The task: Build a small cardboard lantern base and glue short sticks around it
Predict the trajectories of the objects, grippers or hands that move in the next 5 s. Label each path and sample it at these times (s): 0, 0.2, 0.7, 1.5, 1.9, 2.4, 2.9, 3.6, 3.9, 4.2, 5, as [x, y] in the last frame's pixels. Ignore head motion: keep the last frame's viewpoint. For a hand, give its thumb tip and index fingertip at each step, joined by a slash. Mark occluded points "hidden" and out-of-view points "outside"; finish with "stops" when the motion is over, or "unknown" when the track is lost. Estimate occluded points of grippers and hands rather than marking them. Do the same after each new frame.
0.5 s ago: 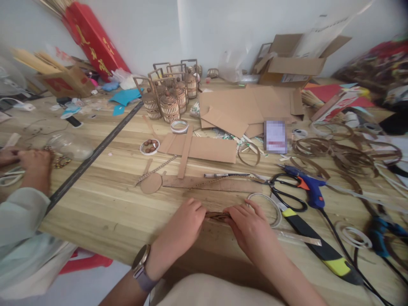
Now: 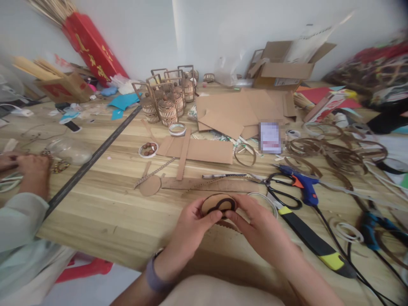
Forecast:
cardboard disc with black print: [219, 207] [205, 193] [202, 197] [207, 204] [212, 211] [213, 206] [210, 207] [217, 219] [217, 224] [218, 226] [220, 219]
corrugated cardboard strip: [235, 227] [246, 221] [265, 186] [269, 180] [269, 183] [244, 192] [240, 201] [242, 216] [240, 219] [242, 222] [233, 228]
left hand: [224, 210]/[220, 200] [211, 195]/[205, 193] [207, 198]/[202, 196] [209, 199]/[210, 201] [214, 208]/[217, 208] [214, 208]/[203, 183] [223, 209]/[221, 203] [226, 223]/[223, 222] [224, 230]/[218, 230] [228, 232]/[223, 230] [220, 211]/[217, 212]
right hand: [228, 207]/[222, 200] [242, 218]/[235, 215] [238, 202]/[238, 206] [237, 202]/[237, 206] [233, 208]/[232, 211] [228, 211]/[224, 213] [240, 205]/[237, 199] [238, 212]/[237, 214] [235, 218]/[232, 221] [237, 223]/[234, 226] [234, 222]/[232, 222]

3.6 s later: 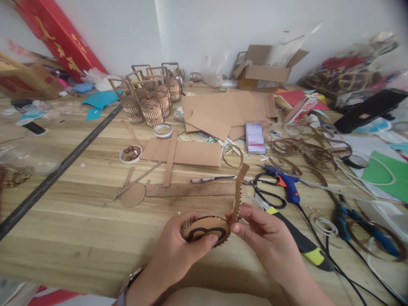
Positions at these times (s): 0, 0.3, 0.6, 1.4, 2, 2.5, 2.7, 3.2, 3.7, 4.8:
cardboard disc with black print: [206, 230] [207, 235] [207, 238] [209, 230] [212, 246] [209, 253] [207, 254] [204, 249] [203, 260] [204, 249]
corrugated cardboard strip: [232, 225] [230, 229] [232, 233] [223, 240] [213, 237] [211, 247] [208, 249] [205, 244] [207, 240] [216, 244]
left hand: [216, 234]/[212, 232] [214, 241]/[208, 241] [218, 244]/[212, 242] [209, 223]/[206, 222] [214, 241]/[207, 254] [220, 250]/[207, 266] [224, 253]/[209, 269] [214, 253]/[202, 262] [211, 254]/[224, 217] [212, 263]/[220, 230]
right hand: [228, 222]/[227, 224] [224, 230]/[222, 232] [227, 236]/[224, 237] [224, 232]/[222, 231] [226, 234]/[227, 235] [222, 248]/[215, 256] [220, 251]/[213, 261] [217, 244]/[211, 258] [219, 237]/[217, 245] [222, 227]/[223, 238]

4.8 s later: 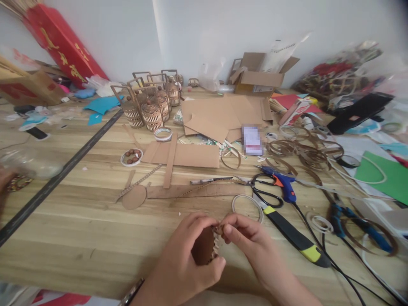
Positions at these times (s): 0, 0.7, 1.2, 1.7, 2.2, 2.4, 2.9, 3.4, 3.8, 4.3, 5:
cardboard disc with black print: [204, 247] [196, 241] [198, 229] [196, 226] [203, 238] [205, 239] [205, 243] [199, 243] [196, 244] [189, 249] [189, 242]
corrugated cardboard strip: [215, 241] [200, 233] [203, 226] [204, 224] [216, 238] [218, 241] [219, 243] [211, 242] [203, 242] [188, 230] [175, 253]
black-handled scissors: [260, 186] [261, 187] [270, 169] [262, 199] [247, 233] [247, 234] [247, 235] [264, 181] [255, 182] [258, 184] [258, 184]
left hand: [213, 260]/[219, 228] [203, 238]/[209, 220] [204, 235]/[203, 210] [208, 238]/[202, 206] [216, 258]/[212, 211] [216, 261]/[214, 212] [217, 264]/[217, 215] [210, 266]/[209, 221] [206, 266]/[203, 227] [176, 239]/[198, 212] [182, 211]/[208, 219]
right hand: [221, 224]/[222, 235] [266, 193]/[256, 179] [267, 175]/[263, 165] [250, 205]/[248, 184] [236, 260]/[231, 224] [236, 262]/[229, 227] [242, 246]/[231, 227] [260, 187]/[260, 176] [257, 183]/[256, 176] [205, 225]/[196, 221] [203, 230]/[193, 219]

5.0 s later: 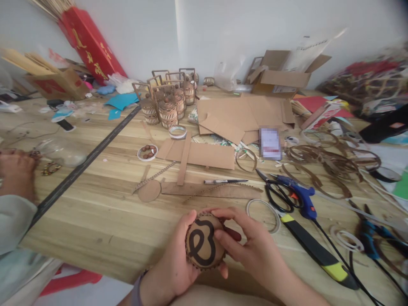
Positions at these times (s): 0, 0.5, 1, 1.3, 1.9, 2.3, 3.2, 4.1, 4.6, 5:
cardboard disc with black print: [205, 241] [202, 241] [186, 236] [178, 232] [168, 181] stops
corrugated cardboard strip: [190, 250] [189, 259] [196, 227] [185, 225] [180, 183] [168, 186] stops
thin roll of double-sided tape: [263, 216] [263, 216] [263, 216] [263, 216] [262, 215] [279, 212] [246, 214] [258, 224] [293, 288] [259, 263]
corrugated cardboard strip: [222, 186] [222, 186] [222, 186] [222, 186] [222, 186] [221, 190] [220, 225] [226, 226] [224, 233] [217, 232]
left hand: [199, 210]/[225, 220] [193, 211]/[209, 202] [198, 240]/[196, 213] [185, 234]/[184, 207] [189, 190]/[184, 170] [196, 196]/[198, 202] [205, 225]/[211, 221] [213, 232]/[218, 232] [208, 228]/[211, 236] [206, 228]/[206, 235]
right hand: [219, 231]/[210, 219] [214, 252]/[207, 214] [245, 233]/[239, 222] [262, 230]/[260, 224] [261, 233]/[262, 231] [269, 229]/[265, 223] [237, 232]/[227, 225] [267, 238]/[250, 231] [264, 248]/[273, 263] [235, 236]/[241, 245]

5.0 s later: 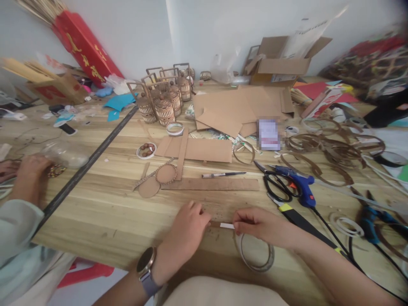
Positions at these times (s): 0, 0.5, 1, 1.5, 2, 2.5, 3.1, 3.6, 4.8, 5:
thin roll of double-sided tape: [256, 250] [247, 246] [216, 246] [215, 243] [214, 242] [213, 243] [214, 243] [219, 246] [269, 245] [268, 245]
corrugated cardboard strip: [215, 224] [209, 223] hidden hidden hidden [221, 221] hidden hidden [225, 226] [225, 226]
left hand: [205, 220]/[205, 226] [193, 245]/[201, 231] [195, 247]/[201, 231] [193, 246]/[197, 235] [187, 244]/[192, 237] [183, 227]/[188, 221] [187, 228]/[190, 228] [186, 230]/[188, 229] [177, 226]/[191, 227] [177, 226]/[192, 226]
right hand: [232, 226]/[239, 235] [223, 224]/[232, 233] [196, 220]/[198, 228] [196, 220]/[200, 229] [196, 222]/[199, 231] [198, 221]/[199, 231] [197, 221]/[204, 232] [202, 223]/[206, 235] [241, 223]/[244, 228] [240, 222]/[245, 228]

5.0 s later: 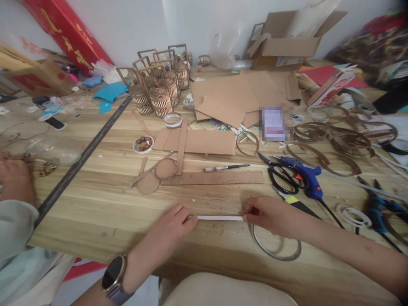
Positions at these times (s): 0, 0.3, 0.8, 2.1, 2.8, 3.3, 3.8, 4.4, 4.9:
thin roll of double-sided tape: [275, 239] [275, 239] [275, 239] [263, 243] [293, 245] [291, 245] [295, 246] [276, 231] [287, 236]
corrugated cardboard strip: [229, 220] [230, 220] [231, 221] [231, 224] [236, 224] [236, 224] [216, 222] [221, 218] [220, 222]
left hand: [179, 222]/[195, 221] [180, 223]/[195, 221] [217, 235]/[221, 228] [224, 230]/[222, 231] [225, 229]/[229, 226] [225, 230]/[231, 224] [253, 237]/[249, 235] [152, 182]/[143, 183] [138, 178]/[141, 182]
right hand: [245, 215]/[249, 222] [246, 215]/[250, 222] [246, 216]/[249, 221] [241, 219]/[246, 232] [263, 220]/[265, 227] [264, 220]/[267, 226] [263, 217]/[267, 225] [259, 212]/[263, 221] [260, 212]/[264, 223]

